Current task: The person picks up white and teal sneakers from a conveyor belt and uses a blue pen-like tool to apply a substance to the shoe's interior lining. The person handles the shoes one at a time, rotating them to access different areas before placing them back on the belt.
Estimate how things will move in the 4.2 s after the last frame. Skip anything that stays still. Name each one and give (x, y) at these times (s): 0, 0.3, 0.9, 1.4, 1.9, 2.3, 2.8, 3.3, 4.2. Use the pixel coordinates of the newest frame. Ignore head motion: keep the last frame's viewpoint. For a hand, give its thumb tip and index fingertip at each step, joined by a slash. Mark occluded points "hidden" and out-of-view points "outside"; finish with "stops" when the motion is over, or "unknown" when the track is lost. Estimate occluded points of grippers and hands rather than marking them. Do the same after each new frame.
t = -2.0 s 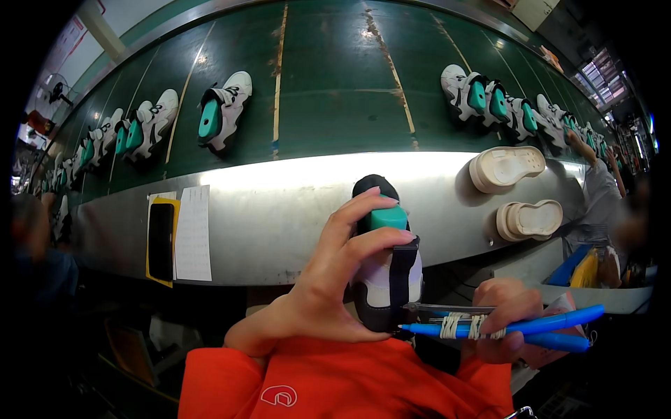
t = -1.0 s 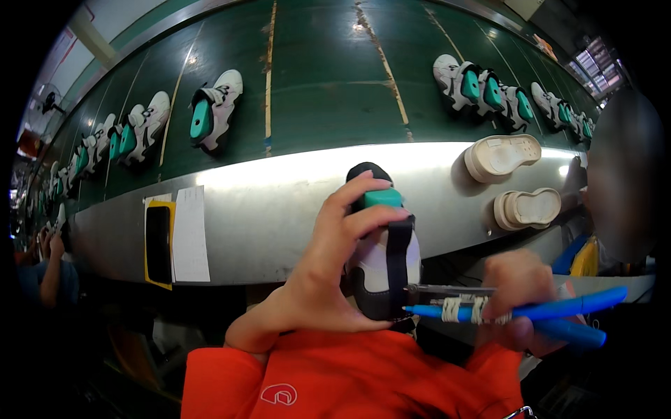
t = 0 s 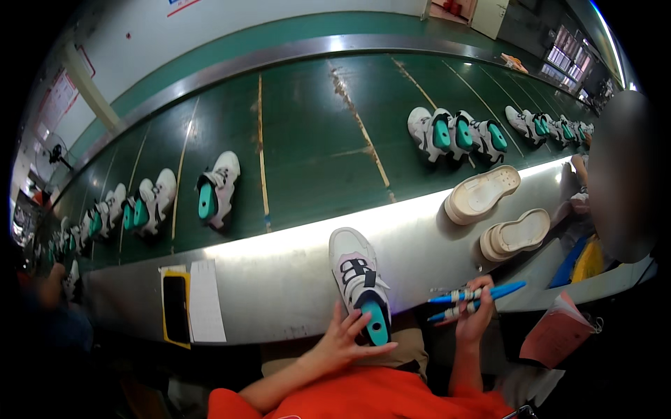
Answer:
bundle of blue marking pens: (472, 300) (461, 313) (454, 314) (443, 311) (435, 314) (442, 309) (461, 295) (437, 331) (458, 333)
white and teal sneaker: (360, 285) (368, 252) (400, 142) stops
white and teal sneaker: (218, 190) (218, 190) (218, 190) (217, 189) (311, 264) (344, 279) (346, 303) (359, 306) (368, 309)
left hand: (372, 347)/(390, 345) (386, 328)/(396, 303) (355, 236)/(336, 190) (222, 203)/(197, 188) (320, 304)/(287, 279) (333, 230)/(324, 225) (362, 284)/(340, 250) (380, 298)/(370, 265) (389, 303)/(382, 268)
right hand: (488, 287)/(476, 290) (474, 301)/(461, 305) (467, 301)/(457, 305) (455, 297)/(444, 302) (451, 298)/(437, 304) (459, 295)/(449, 297) (450, 298)/(483, 282) (402, 336)/(464, 329) (473, 348)/(487, 330)

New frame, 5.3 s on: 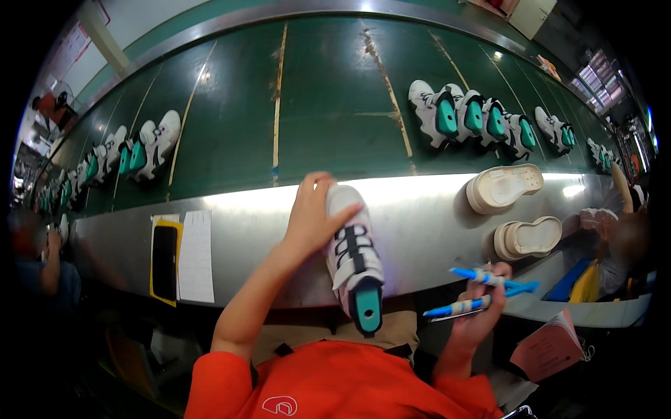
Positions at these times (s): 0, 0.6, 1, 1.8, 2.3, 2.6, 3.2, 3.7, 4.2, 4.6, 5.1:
bundle of blue marking pens: (482, 292) (478, 303) (490, 348) (483, 352) (504, 324) (525, 291) (476, 300) (449, 305) (418, 311) (393, 205) (388, 204)
white and teal sneaker: (353, 257) (365, 283) (377, 289) (380, 287) (377, 274) (380, 244) (362, 287) (402, 134) (407, 126) stops
left hand: (352, 207)/(332, 183) (368, 336)/(384, 327) (392, 342)/(404, 275) (400, 341)/(410, 270) (398, 320)/(401, 234) (415, 288)/(392, 192) (356, 340)/(373, 358) (417, 192)/(425, 156) (383, 325)/(397, 310) (392, 225)/(401, 230) (394, 215)/(399, 225)
right hand: (502, 281)/(496, 272) (497, 291)/(482, 290) (517, 360)/(485, 343) (496, 368)/(474, 348) (489, 343)/(469, 321) (471, 317)/(466, 284) (483, 291)/(470, 291) (462, 293)/(449, 295) (420, 305)/(403, 306) (400, 210)/(415, 176) (480, 128)/(498, 109)

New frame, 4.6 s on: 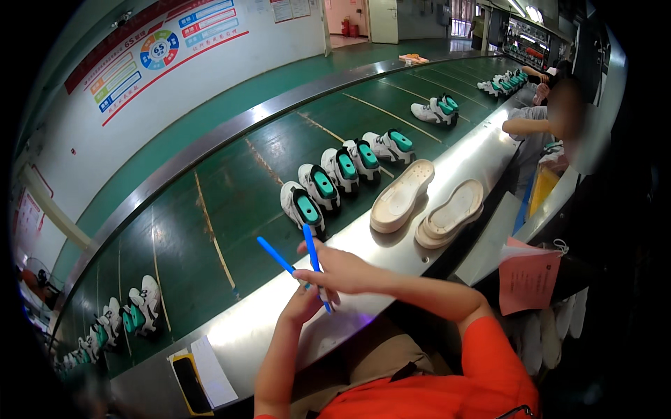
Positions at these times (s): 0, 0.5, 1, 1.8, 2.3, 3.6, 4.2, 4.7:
bundle of blue marking pens: (304, 272) (319, 271) (327, 276) (326, 268) (330, 263) (334, 261) (337, 261) (327, 256)
white and teal sneaker: (319, 186) (319, 186) (319, 186) (319, 186) (319, 186) (351, 162) (368, 157) (368, 157)
white and teal sneaker: (302, 208) (302, 208) (302, 208) (302, 208) (302, 208) (302, 208) (339, 185) (344, 175)
white and teal sneaker: (340, 171) (340, 171) (340, 171) (335, 167) (391, 144) (401, 143) stops
white and teal sneaker: (362, 159) (362, 160) (393, 148) (414, 132) stops
white and teal sneaker: (390, 147) (390, 147) (409, 137) (438, 128) stops
left hand: (315, 285)/(328, 284) (327, 276)/(337, 280) (332, 279)/(344, 283) (332, 269)/(342, 272) (336, 269)/(344, 270) (338, 264)/(345, 266) (343, 264)/(352, 268) (334, 259)/(343, 262)
right hand: (300, 274)/(306, 246) (364, 166)/(369, 140) (400, 151)/(406, 126) (337, 175)/(335, 144) (412, 156)/(401, 126) (319, 159)/(330, 127) (349, 190)/(339, 169) (351, 184)/(354, 150)

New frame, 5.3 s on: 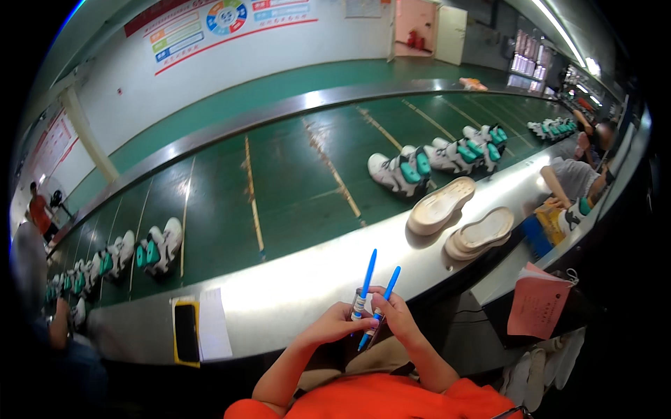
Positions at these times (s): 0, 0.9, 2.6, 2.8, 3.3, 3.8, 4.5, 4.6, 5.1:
bundle of blue marking pens: (371, 304) (357, 339) (398, 311) (400, 303) (398, 301) (399, 278) (380, 307) (381, 304) (396, 288)
white and teal sneaker: (164, 247) (164, 247) (164, 247) (164, 247) (330, 286) (326, 299) (358, 328) (359, 329) (375, 328)
left hand: (372, 321)/(371, 326) (345, 366)/(344, 371) (336, 320)/(313, 281) (358, 376)/(345, 343) (309, 251)/(299, 251) (307, 254)/(286, 241) (343, 293)/(331, 265) (343, 292)/(332, 265) (352, 296)/(344, 267)
right hand: (376, 295)/(362, 291) (338, 353)/(331, 350) (399, 298)/(391, 300) (402, 296)/(392, 295) (402, 285)/(394, 287) (397, 275)/(397, 264) (361, 321)/(403, 304) (362, 320)/(405, 302) (403, 307)/(423, 281)

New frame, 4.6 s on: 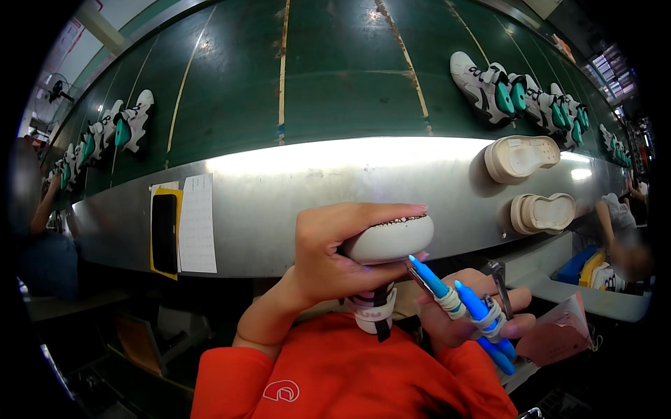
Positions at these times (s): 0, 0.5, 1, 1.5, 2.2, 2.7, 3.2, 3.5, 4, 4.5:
bundle of blue marking pens: (472, 312) (505, 303) (496, 268) (483, 268) (512, 327) (501, 332) (501, 334) (515, 326) (525, 314) (495, 257)
white and teal sneaker: (381, 262) (399, 268) (343, 204) (355, 233) (385, 251) (384, 250) (385, 248) (385, 247) (383, 222) (375, 236)
left hand: (412, 256)/(416, 210) (423, 265)/(436, 222) (345, 149)/(322, 131) (361, 312)/(377, 327) (399, 308)/(422, 232) (401, 312)/(423, 226) unknown
right hand: (441, 333)/(499, 319) (512, 352)/(541, 314) (517, 255)/(505, 251) (503, 251)/(485, 256) (533, 346)/(498, 319) (517, 356)/(489, 320) (511, 356)/(488, 323) (529, 355)/(485, 320) (480, 357)/(481, 289) (512, 250)/(496, 246)

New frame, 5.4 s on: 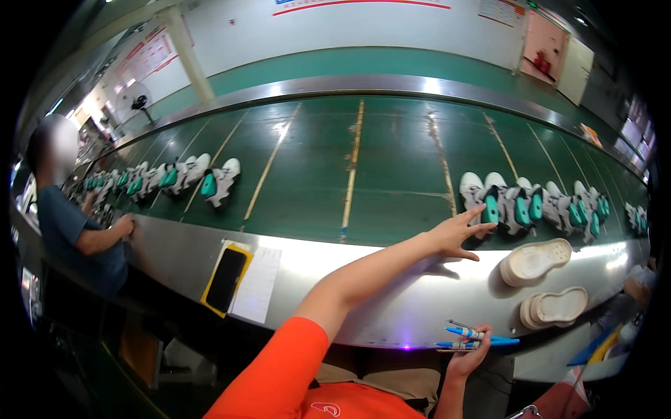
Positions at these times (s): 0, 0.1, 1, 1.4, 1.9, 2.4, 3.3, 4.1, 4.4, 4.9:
bundle of blue marking pens: (472, 339) (469, 335) (462, 332) (458, 327) (458, 329) (464, 321) (472, 361) (494, 358) (494, 346) (477, 351)
white and teal sneaker: (219, 182) (219, 182) (249, 187) (336, 253) (380, 283) (375, 288) (409, 335) (415, 336) (387, 295) (389, 332)
left hand: (474, 260)/(495, 223) (442, 256)/(461, 216) (242, 200)/(231, 178) (327, 284)/(308, 243) (355, 279)/(347, 282) (394, 244)/(387, 235) (433, 328)/(435, 298) (431, 330)/(434, 301) (401, 256)/(388, 235) (367, 383)/(368, 356)
right hand: (489, 332)/(478, 331) (485, 328)/(476, 328) (477, 321)/(466, 322) (471, 319)/(459, 319) (472, 321)/(458, 321) (452, 319)/(464, 310) (461, 363)/(492, 361) (491, 354)/(521, 352) (503, 342)/(506, 334) (494, 342)/(481, 342)

